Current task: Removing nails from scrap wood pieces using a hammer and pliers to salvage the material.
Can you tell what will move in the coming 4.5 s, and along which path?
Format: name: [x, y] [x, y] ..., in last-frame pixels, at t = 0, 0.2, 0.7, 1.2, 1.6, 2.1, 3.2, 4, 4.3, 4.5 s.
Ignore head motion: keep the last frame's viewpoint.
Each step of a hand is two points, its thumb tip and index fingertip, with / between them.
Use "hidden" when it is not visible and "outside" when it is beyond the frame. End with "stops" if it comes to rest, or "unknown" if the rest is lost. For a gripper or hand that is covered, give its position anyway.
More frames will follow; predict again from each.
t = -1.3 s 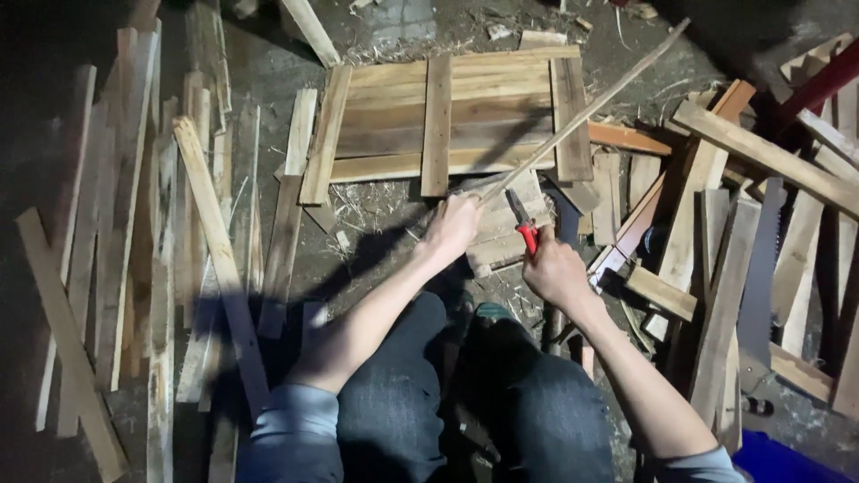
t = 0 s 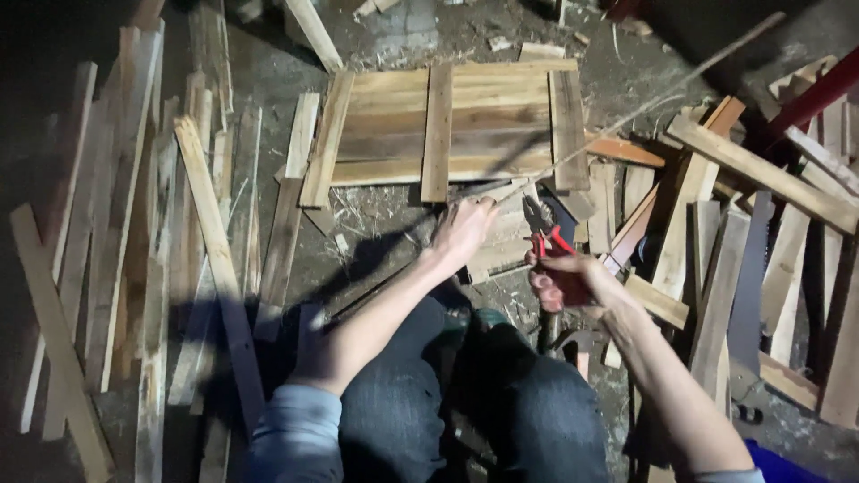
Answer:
long wooden plank: [537, 178] [562, 169] [413, 142] [475, 187] [476, 200] [477, 197] [479, 196] [439, 212] stops
red-handled pliers: [548, 241] [562, 245] [605, 295] [656, 294] [668, 270] [684, 259] [679, 257] [559, 330] [569, 351] [571, 352]
left hand: [501, 218]/[495, 220] [500, 213]/[499, 206] [417, 164]/[414, 175] [436, 249]/[432, 218] [436, 257]/[435, 234] [436, 257]/[437, 237] [436, 258]/[435, 235] [405, 262]/[394, 223] [392, 262]/[383, 228] [388, 255]/[382, 232]
right hand: [544, 265]/[536, 264] [561, 259]/[545, 259] [597, 329]/[596, 319] [623, 312]/[625, 313] [637, 280]/[635, 291] [652, 265]/[654, 272] [655, 276]/[651, 285] [547, 345]/[547, 345] [553, 359]/[559, 354] [555, 359]/[565, 351]

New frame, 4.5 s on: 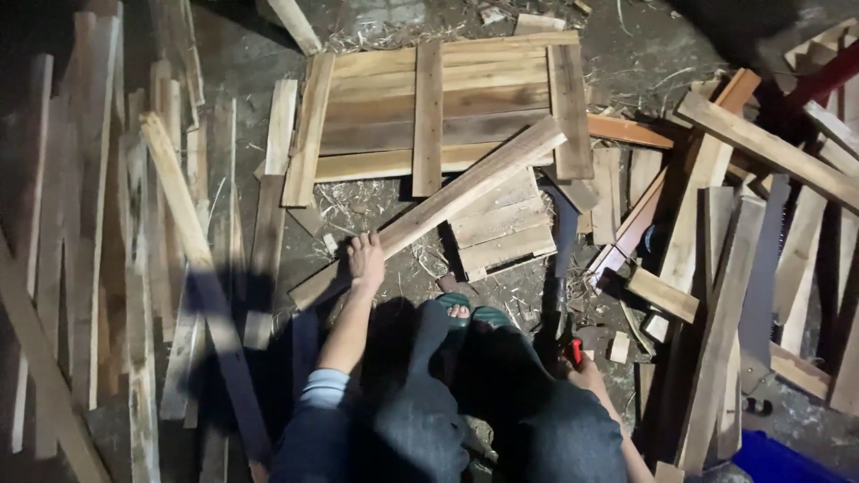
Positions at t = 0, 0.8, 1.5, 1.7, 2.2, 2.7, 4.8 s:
long wooden plank: [432, 212] [505, 227] [581, 236] [490, 246] [355, 263] [439, 148] hidden
red-handled pliers: [576, 352] [602, 378] [602, 378] [602, 378] [602, 378] [601, 359] [659, 371]
claw hammer: [614, 426] [614, 426] [614, 426] [614, 426] [614, 426] [614, 426] [603, 411]
left hand: [381, 259]/[373, 234] [387, 264]/[392, 266] [294, 278]/[223, 241] [196, 259]/[216, 217] [272, 210]/[311, 115] [343, 12]/[325, 14] unknown
right hand: [559, 358]/[569, 349] [582, 248]/[548, 232] [693, 239]/[670, 190] [663, 220]/[627, 174] [579, 309]/[556, 301] [601, 361]/[597, 371] [588, 403]/[598, 400]

